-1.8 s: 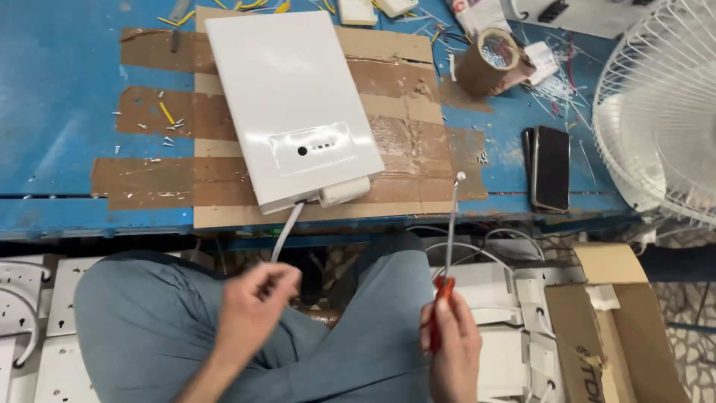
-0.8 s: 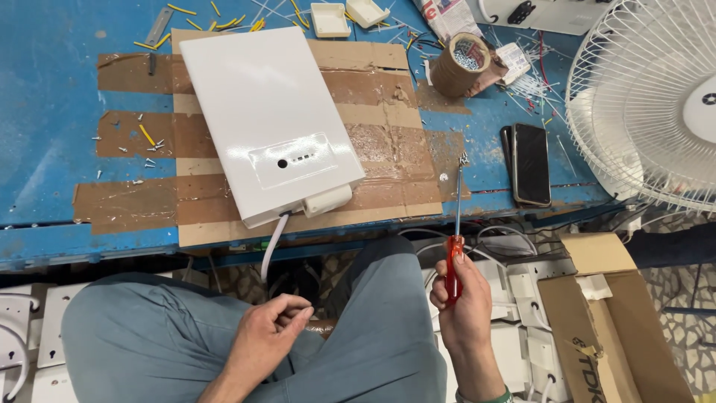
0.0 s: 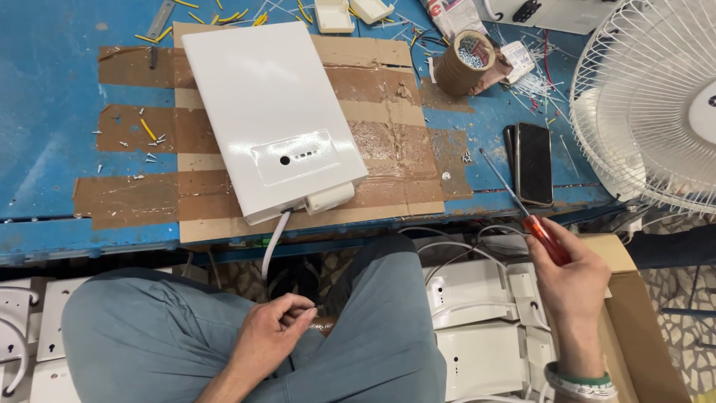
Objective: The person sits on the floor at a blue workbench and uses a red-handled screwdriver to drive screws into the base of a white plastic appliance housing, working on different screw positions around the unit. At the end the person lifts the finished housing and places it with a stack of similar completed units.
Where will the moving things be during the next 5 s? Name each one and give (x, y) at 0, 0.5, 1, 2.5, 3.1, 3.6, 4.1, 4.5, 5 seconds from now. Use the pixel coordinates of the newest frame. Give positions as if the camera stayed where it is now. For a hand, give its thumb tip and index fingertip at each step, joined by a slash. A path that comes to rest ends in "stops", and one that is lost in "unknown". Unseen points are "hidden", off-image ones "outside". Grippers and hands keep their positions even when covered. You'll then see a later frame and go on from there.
red-handled screwdriver: (525, 210) (526, 202) (518, 208) (448, 288) (449, 298) (480, 299) (502, 299) (449, 306) (420, 311)
small metal screw: hidden hidden (468, 147) (366, 221) (366, 230) (414, 219) (438, 208) (374, 224) (345, 233)
left hand: (313, 314)/(310, 308) (314, 316)/(311, 311) (315, 317)/(312, 312) (344, 224)/(370, 231) (356, 224)/(370, 225) (407, 209)/(412, 207) (422, 164)/(431, 175) (361, 220)/(387, 227) (323, 233)/(346, 238)
right hand: (531, 237)/(546, 218) (535, 225)/(547, 205) (527, 236)/(540, 216) (466, 323)/(471, 295) (468, 332)/(474, 302) (492, 334)/(503, 307) (511, 338)/(525, 312) (462, 344)/(473, 315) (437, 354)/(444, 325)

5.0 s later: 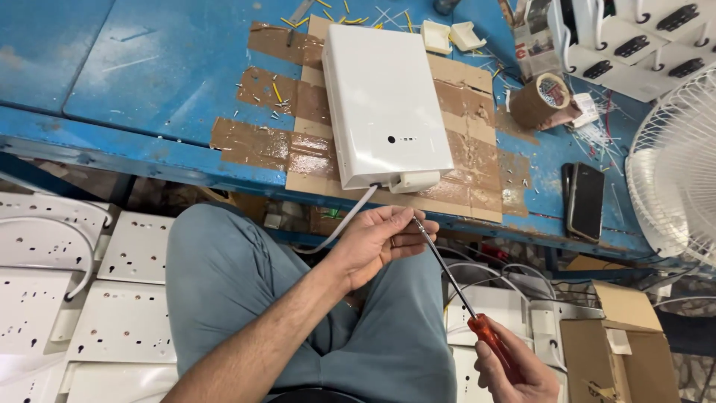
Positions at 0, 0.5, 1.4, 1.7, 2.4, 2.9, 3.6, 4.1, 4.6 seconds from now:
red-handled screwdriver: (467, 305) (432, 296) (433, 283) (431, 277) (423, 274) (424, 270) (421, 276) (424, 274) (418, 279)
small metal screw: (414, 217) (405, 216) (414, 196) (414, 193) (410, 189) (408, 185) (404, 188) stops
left hand: (402, 210)/(422, 218) (403, 204)/(415, 213) (398, 195)/(395, 180) (399, 197)/(397, 179) (398, 199)/(398, 181) (401, 203)/(398, 181) (417, 222)/(427, 232) (412, 216)/(424, 222) (418, 224)/(418, 227)
right hand: (479, 345)/(487, 321) (444, 334)/(443, 314) (440, 316)/(429, 308) (433, 308)/(421, 302) (438, 294)/(412, 300) (441, 289)/(414, 298) (431, 299)/(405, 304) (445, 308)/(421, 317) (426, 318)/(404, 317)

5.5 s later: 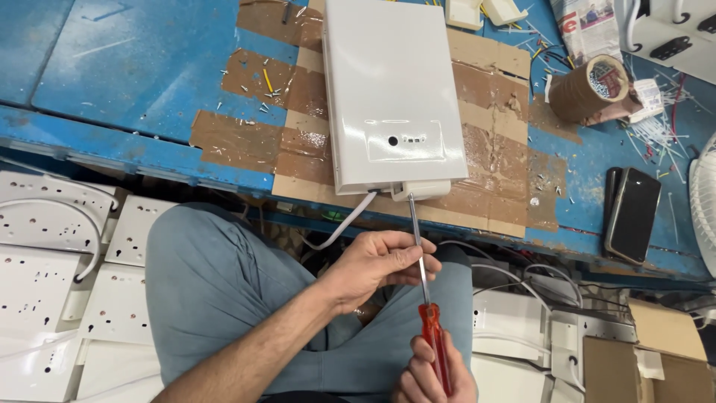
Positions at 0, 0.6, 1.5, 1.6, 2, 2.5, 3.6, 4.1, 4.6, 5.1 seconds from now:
red-handled screwdriver: (427, 297) (423, 297) (417, 296) (418, 296) (418, 295) (414, 298) (423, 302) (492, 233) (494, 134) (462, 247)
white appliance housing with cord: (394, 96) (394, 96) (394, 96) (394, 96) (394, 96) (393, 107) (397, 109) (396, 111) (379, 78) (356, 98)
left hand: (416, 249)/(433, 251) (412, 245)/(426, 251) (419, 246)/(426, 253) (419, 246)/(425, 251) (440, 26)/(419, 22) (410, 25)/(376, 12) (409, 25)/(374, 12) (400, 21)/(371, 20) outside outside
right hand: (441, 340)/(404, 347) (448, 335)/(421, 351) (440, 336)/(402, 337) (434, 337)/(397, 333) (414, 337)/(435, 309) (416, 337)/(417, 313) (444, 329)/(415, 319) (462, 233)/(449, 241) (413, 168)/(465, 172) (447, 288)/(451, 283)

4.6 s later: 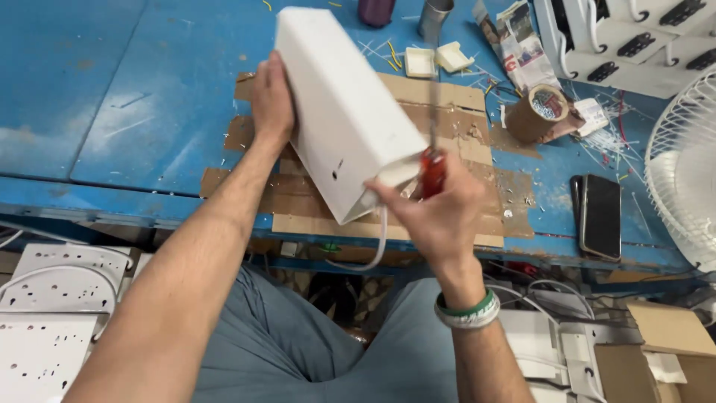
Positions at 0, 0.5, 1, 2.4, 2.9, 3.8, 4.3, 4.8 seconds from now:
red-handled screwdriver: (433, 140) (437, 243) (449, 264) (475, 275) (476, 269) (421, 292) (426, 291) (427, 291)
white appliance housing with cord: (347, 114) (335, 135) (337, 134) (343, 136) (343, 132) stops
left hand: (277, 54)/(285, 66) (318, 42)/(294, 31) (319, 41)/(299, 34) (330, 34)/(310, 32) unknown
right hand: (376, 175)/(418, 172) (429, 281)/(434, 279) (458, 306)/(463, 289) (484, 301)/(496, 278) (498, 305)/(490, 282) (427, 322)/(443, 306) (430, 322)/(443, 303) (432, 326)/(444, 301)

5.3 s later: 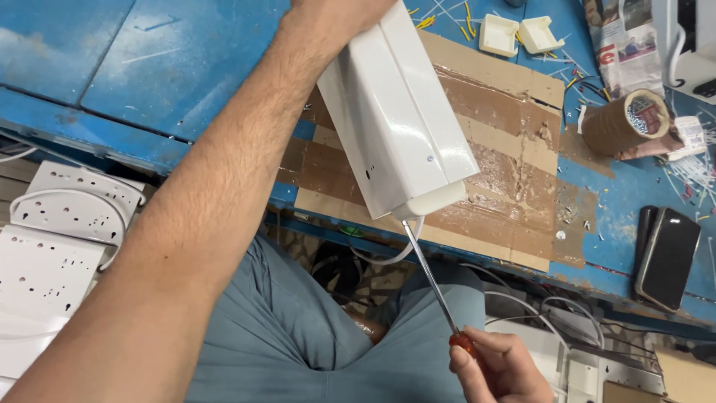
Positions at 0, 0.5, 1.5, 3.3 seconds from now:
red-handled screwdriver: (446, 313) (444, 306) (487, 182) (487, 182)
left hand: outside outside outside (235, 284)/(277, 265)
right hand: (458, 350)/(469, 335) (463, 347)/(459, 330) (434, 194)/(413, 218) unknown

